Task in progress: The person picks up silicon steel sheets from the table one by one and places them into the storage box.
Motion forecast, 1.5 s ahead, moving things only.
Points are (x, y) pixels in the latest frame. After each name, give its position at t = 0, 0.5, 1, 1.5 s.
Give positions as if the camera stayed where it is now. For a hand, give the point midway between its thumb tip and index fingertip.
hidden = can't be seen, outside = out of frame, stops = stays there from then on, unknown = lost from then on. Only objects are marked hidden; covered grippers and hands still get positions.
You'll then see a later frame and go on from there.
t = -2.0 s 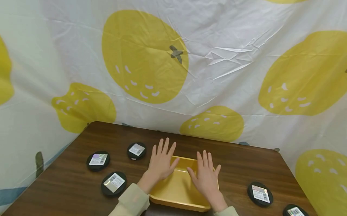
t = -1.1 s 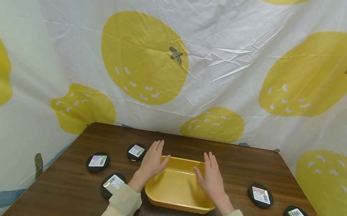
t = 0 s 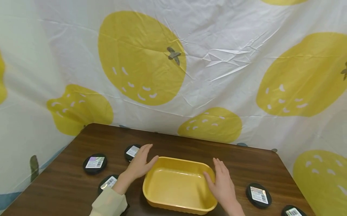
left hand: (154, 148) (152, 148) (149, 150) (147, 153)
right hand: (204, 161) (211, 164) (217, 170) (223, 176)

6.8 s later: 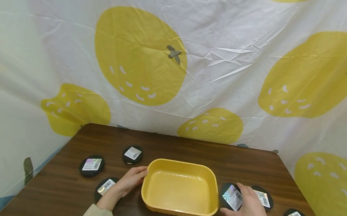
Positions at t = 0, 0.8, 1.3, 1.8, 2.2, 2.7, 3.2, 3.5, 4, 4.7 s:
black round disc with barcode label: (232, 197) (218, 189) (211, 187) (205, 186) (204, 188) (202, 189) (199, 189) (196, 190) (194, 191) (193, 193)
right hand: (222, 190) (211, 183) (204, 181) (199, 181) (198, 183) (195, 183) (193, 183) (191, 184) (189, 185) (188, 188)

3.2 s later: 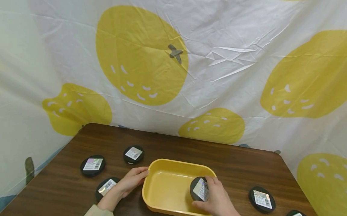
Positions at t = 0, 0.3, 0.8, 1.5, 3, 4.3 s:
black round disc with barcode label: (200, 190) (198, 190) (195, 192) (194, 194) (193, 197) (195, 198)
right hand: (194, 184) (192, 185) (190, 186) (189, 188) (188, 192) (191, 180)

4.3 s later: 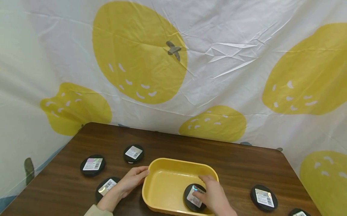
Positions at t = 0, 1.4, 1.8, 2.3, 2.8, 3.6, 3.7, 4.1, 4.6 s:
right hand: (191, 179) (210, 172) (216, 171) (220, 171) (223, 173) (229, 176) (230, 176) (235, 179) (242, 182)

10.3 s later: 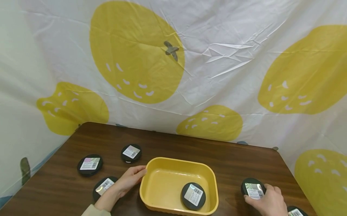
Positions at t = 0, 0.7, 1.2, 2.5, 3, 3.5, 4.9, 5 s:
black round disc with barcode label: (253, 190) (250, 189) (248, 187) (242, 183) (240, 182) (237, 181) (229, 179) (229, 179)
right hand: (247, 186) (243, 185) (241, 182) (236, 179) (234, 179) (231, 177) (224, 176) (224, 176)

